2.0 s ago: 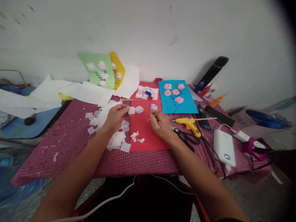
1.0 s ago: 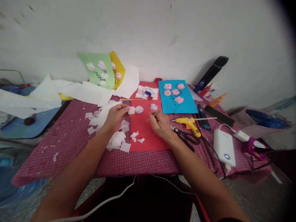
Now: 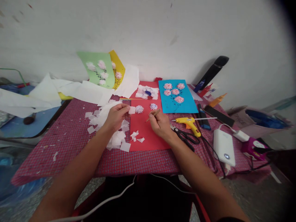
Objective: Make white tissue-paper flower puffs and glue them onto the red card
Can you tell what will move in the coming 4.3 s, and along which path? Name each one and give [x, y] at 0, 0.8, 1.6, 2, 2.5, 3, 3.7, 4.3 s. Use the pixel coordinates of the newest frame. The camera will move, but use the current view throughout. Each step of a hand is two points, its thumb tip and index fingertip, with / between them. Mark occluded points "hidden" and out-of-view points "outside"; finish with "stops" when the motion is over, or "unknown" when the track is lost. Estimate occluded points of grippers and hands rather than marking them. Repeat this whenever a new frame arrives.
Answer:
flat wooden stick: [154, 115] [154, 115] [153, 116] [154, 116] [154, 116] [154, 114] [156, 111] [166, 107]
right hand: [151, 115]/[149, 118] [151, 115]/[149, 117] [150, 116]/[147, 114] [150, 115]/[147, 115] [150, 116]/[147, 114] [150, 115]/[148, 112] [154, 112]/[151, 110] [165, 105]/[162, 104]

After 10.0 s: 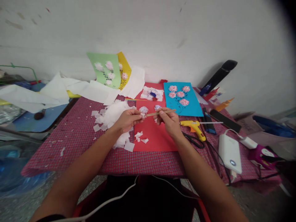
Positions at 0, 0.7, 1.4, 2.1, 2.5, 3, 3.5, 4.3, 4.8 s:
small white tissue square: [143, 115] [143, 115] [142, 114] [141, 113] [135, 110] stops
flat wooden stick: [160, 113] [161, 112] [159, 113] [164, 114] [157, 135] [155, 142] [153, 145] stops
yellow hot glue gun: [194, 126] [194, 126] [194, 126] [194, 126] [194, 126] [194, 126] [192, 125] [208, 117] [182, 113]
left hand: [143, 117]/[141, 115] [142, 116]/[140, 114] [141, 114]/[139, 113] [140, 114]/[138, 112] [135, 111]/[134, 109] [131, 124]/[137, 123] [134, 118]/[138, 116] [133, 121]/[137, 122] [140, 136]/[145, 139]
right hand: [160, 111]/[157, 112] [162, 111]/[158, 112] [160, 111]/[157, 112] [165, 108]/[162, 114] [151, 130]/[157, 136] [147, 134]/[158, 140] [189, 124]/[191, 128] [205, 127]/[205, 129] [177, 124]/[183, 121]

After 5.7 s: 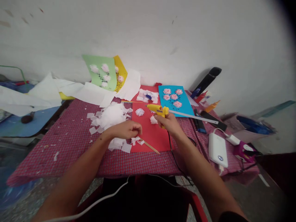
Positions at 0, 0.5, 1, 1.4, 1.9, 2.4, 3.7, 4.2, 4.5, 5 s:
yellow hot glue gun: [160, 111] [161, 115] [157, 118] [155, 120] stops
left hand: [135, 134]/[140, 136] [132, 122]/[137, 123] [130, 122]/[133, 124] stops
right hand: [155, 116]/[157, 119] [157, 122]/[157, 120] [154, 124]/[154, 124] [151, 124]/[154, 129] stops

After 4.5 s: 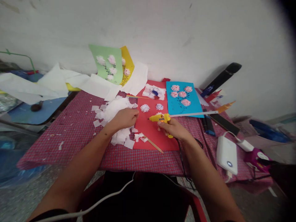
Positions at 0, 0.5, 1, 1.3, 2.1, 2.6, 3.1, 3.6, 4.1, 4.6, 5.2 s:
yellow hot glue gun: [162, 118] [162, 118] [171, 115] [172, 114] [170, 115] [161, 118] stops
right hand: [157, 122]/[160, 129] [158, 122]/[159, 129] [165, 118]/[166, 125] [166, 117]/[167, 125] [164, 118]/[165, 126] [156, 121]/[159, 129] [155, 122]/[158, 129] stops

